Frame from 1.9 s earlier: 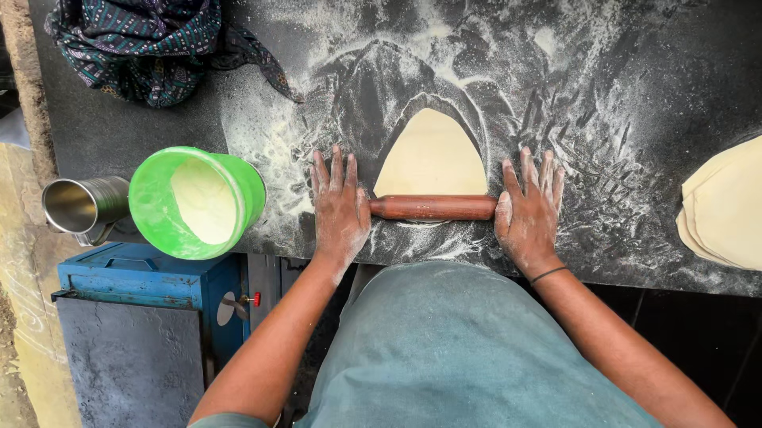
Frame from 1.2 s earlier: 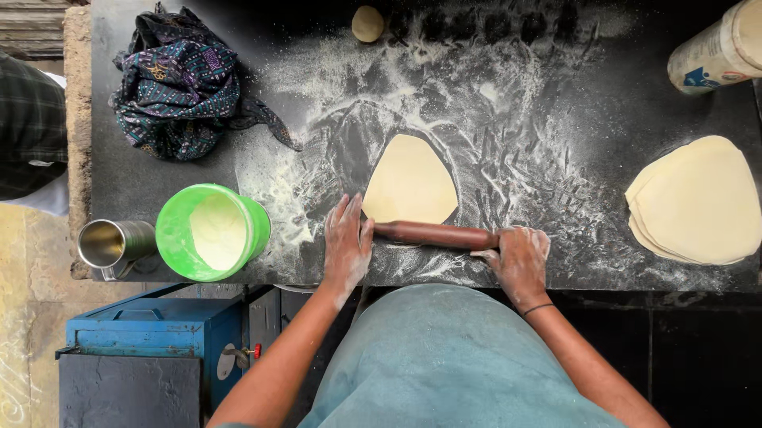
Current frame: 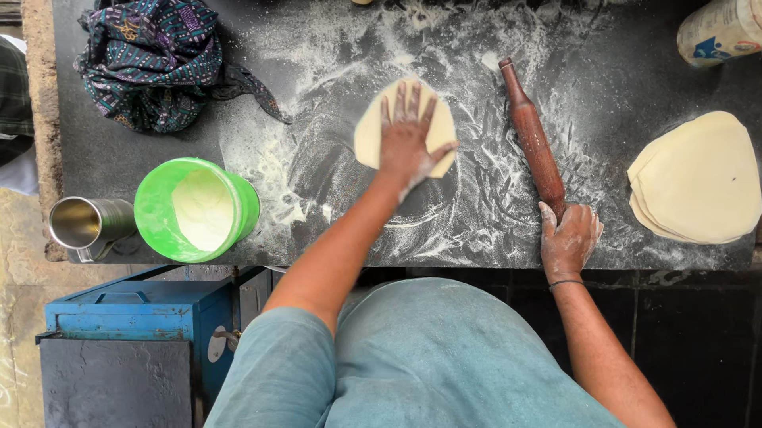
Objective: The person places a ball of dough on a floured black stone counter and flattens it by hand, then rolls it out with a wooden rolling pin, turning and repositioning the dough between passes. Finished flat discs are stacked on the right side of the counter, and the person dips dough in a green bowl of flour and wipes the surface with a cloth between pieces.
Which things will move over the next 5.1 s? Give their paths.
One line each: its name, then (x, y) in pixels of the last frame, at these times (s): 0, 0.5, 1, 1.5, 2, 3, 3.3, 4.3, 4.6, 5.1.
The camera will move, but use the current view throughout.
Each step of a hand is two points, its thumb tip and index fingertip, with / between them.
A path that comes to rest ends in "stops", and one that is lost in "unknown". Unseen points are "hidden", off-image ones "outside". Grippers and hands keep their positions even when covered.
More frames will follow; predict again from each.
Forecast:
wooden rolling pin: (536, 147) (414, 224) (419, 198) (430, 132) (488, 173) (427, 140) (418, 212) (499, 146) (416, 222) (414, 180)
large flat dough sheet: (406, 128) (414, 187) (419, 173) (426, 161) (427, 170) (422, 173) (419, 181) (427, 171) (423, 187) (418, 179)
left hand: (461, 142)/(432, 94) (334, 190)/(321, 153) (348, 171)/(336, 142) (360, 79)/(327, 45) (423, 152)/(398, 98) (361, 77)/(329, 50) (342, 194)/(323, 165) (446, 183)/(419, 134) (348, 193)/(327, 161) (341, 149)/(312, 120)
right hand: (539, 207)/(561, 218) (460, 232)/(478, 203) (483, 176)/(484, 149) (491, 77)/(507, 57) (506, 228)/(526, 229) (490, 95)/(513, 67) (473, 187)/(477, 161) (508, 210)/(535, 218) (465, 238)/(483, 207) (473, 150)/(481, 119)

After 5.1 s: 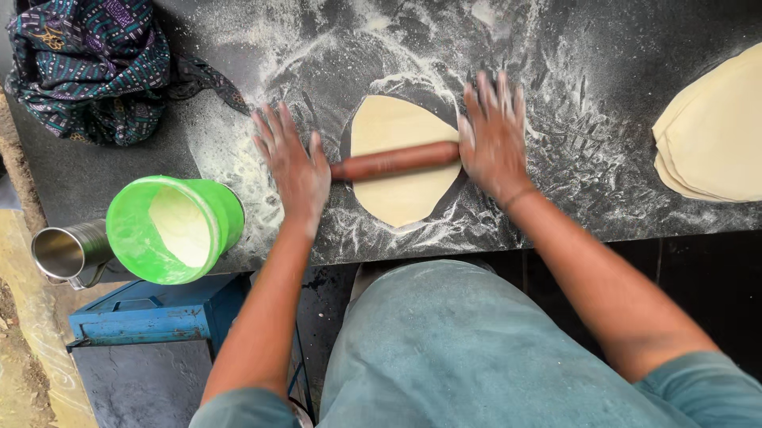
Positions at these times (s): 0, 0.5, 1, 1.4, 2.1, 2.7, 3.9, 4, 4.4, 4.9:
wooden rolling pin: (399, 160) (397, 136) (411, 132) (464, 162) (550, 90) (497, 124) (371, 144) (373, 193) (363, 118) (379, 138)
large flat dough sheet: (402, 160) (406, 157) (409, 154) (410, 153) (360, 154) (416, 161) (386, 167) (380, 168) (388, 160) (389, 161)
left hand: (315, 135)/(278, 106) (323, 100)/(277, 67) (335, 107)/(310, 73) (357, 139)/(338, 117) (369, 158)/(334, 112) (445, 163)/(405, 115) (285, 102)/(247, 65) (289, 177)/(267, 141) (274, 91)/(234, 55) (293, 111)/(263, 71)
right hand: (461, 121)/(467, 83) (463, 86)/(472, 60) (477, 89)/(486, 52) (506, 199)/(532, 193) (553, 162)/(576, 171) (524, 187)/(549, 185) (432, 95)/(445, 50) (429, 177)/(434, 143) (420, 52)/(434, 26) (440, 72)/(455, 33)

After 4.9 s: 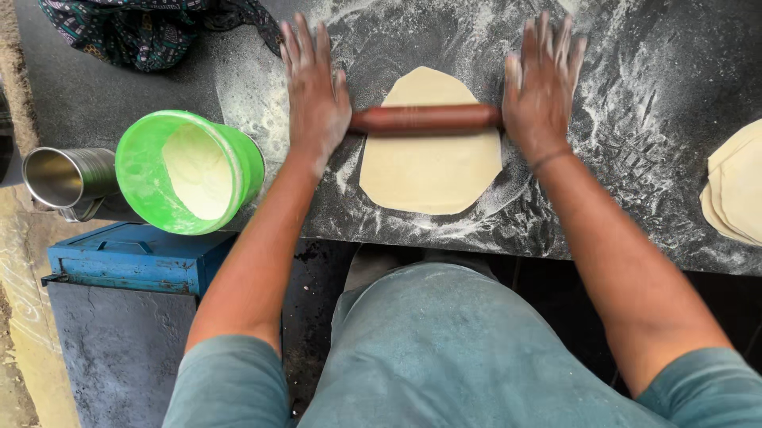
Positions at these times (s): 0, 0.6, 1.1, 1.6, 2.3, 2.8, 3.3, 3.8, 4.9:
wooden rolling pin: (425, 119) (438, 99) (450, 202) (578, 106) (573, 108) (575, 106) (579, 105) (571, 105) (434, 188)
large flat dough sheet: (430, 145) (432, 136) (432, 138) (432, 137) (444, 60) (423, 124) (413, 127) (440, 147) (437, 138)
left hand: (339, 73)/(315, 21) (346, 43)/outside (377, 183)/(359, 146) (427, 89)/(406, 62) (456, 26)/outside (384, 183)/(406, 179) (471, 167)/(450, 146) (463, 174)/(446, 109) (362, 158)/(346, 121)
right hand: (509, 59)/(532, 19) (527, 16)/outside (516, 228)/(527, 208) (584, 186)/(606, 183) (581, 178)/(608, 176) (581, 179)/(608, 177) (583, 180)/(612, 177) (577, 178)/(600, 170) (485, 217)/(505, 202)

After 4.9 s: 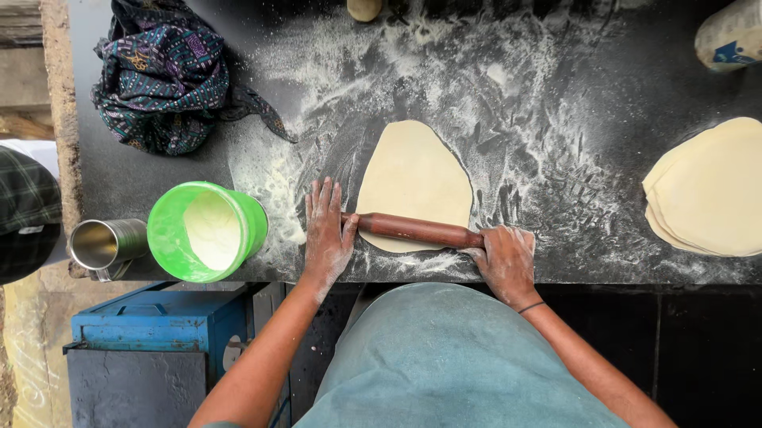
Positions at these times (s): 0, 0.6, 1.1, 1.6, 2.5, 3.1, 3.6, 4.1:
wooden rolling pin: (417, 231) (532, 162) (515, 168) (410, 199) (424, 156) (523, 150) (524, 141) (524, 141)
large flat dough sheet: (414, 188) (415, 190) (392, 170) (417, 184) (418, 179) (424, 176) (425, 176) (507, 256)
left hand: (351, 210)/(336, 180) (399, 127)/(389, 127) (424, 178)/(387, 135) (338, 142)/(322, 110) (358, 115)/(323, 83) (387, 158)/(366, 141) (399, 152)/(392, 143) (464, 282)/(468, 260)
right hand: (468, 254)/(484, 239) (537, 221)/(558, 228) (529, 225)/(549, 228) (478, 183)/(498, 154) (478, 111)/(490, 82) (531, 211)/(553, 215) (483, 206)/(484, 203) (531, 226)/(496, 213)

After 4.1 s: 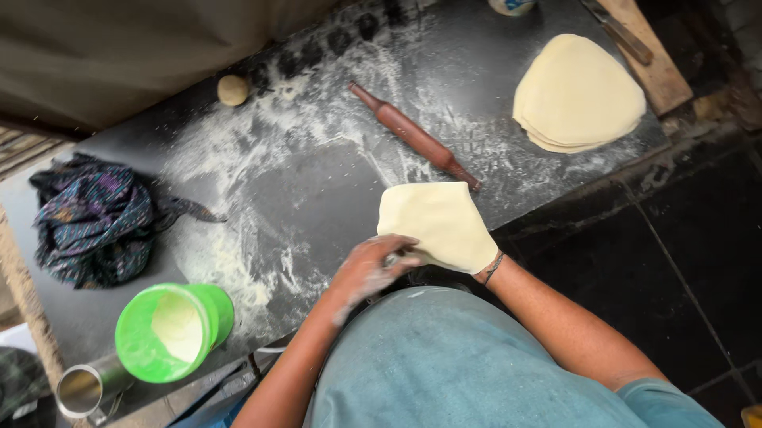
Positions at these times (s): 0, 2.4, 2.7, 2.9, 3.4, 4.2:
large flat dough sheet: (436, 224) hidden hidden hidden hidden (574, 90)
small dough ball: (232, 90) hidden hidden (338, 190) (334, 198) (324, 213)
left hand: (415, 263)/(414, 245) (307, 217)/(278, 207) (310, 215)/(282, 203) (312, 216)/(281, 207) (309, 223)/(279, 210) (304, 226)/(283, 216)

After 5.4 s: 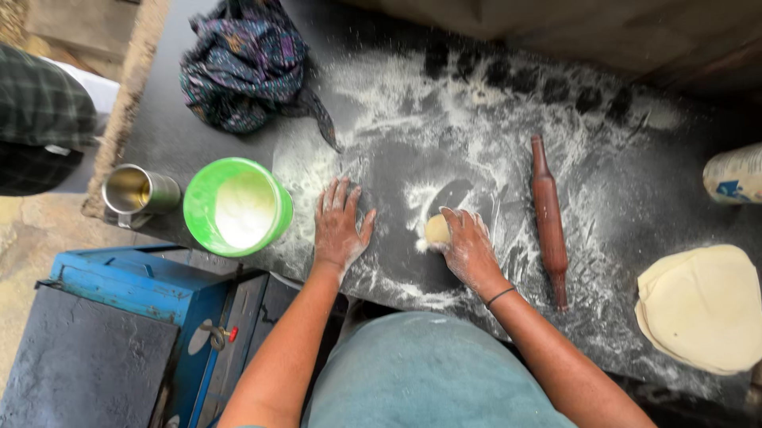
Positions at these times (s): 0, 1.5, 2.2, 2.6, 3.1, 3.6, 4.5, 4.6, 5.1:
wooden rolling pin: (549, 222) (547, 211) (458, 241) (460, 190) (460, 186) (452, 246) (560, 274) (557, 276) (521, 259)
small dough ball: (438, 229) (447, 225) (443, 236) (444, 206) (445, 206) (441, 215) (453, 231) (429, 242) (439, 219)
left hand: (372, 211)/(356, 188) (371, 211)/(354, 188) (389, 215)/(399, 176) (404, 149)/(385, 108) (412, 135)/(383, 101) (400, 208)/(393, 188) (428, 246)/(437, 245) (404, 247)/(417, 239) (464, 248)/(450, 193)
right hand: (441, 246)/(444, 216) (515, 223)/(550, 204) (504, 225)/(518, 210) (517, 167)/(539, 147) (515, 162)/(538, 145) (498, 244)/(503, 267) (592, 315)/(568, 321) (593, 317)/(568, 322) (565, 281)/(545, 303)

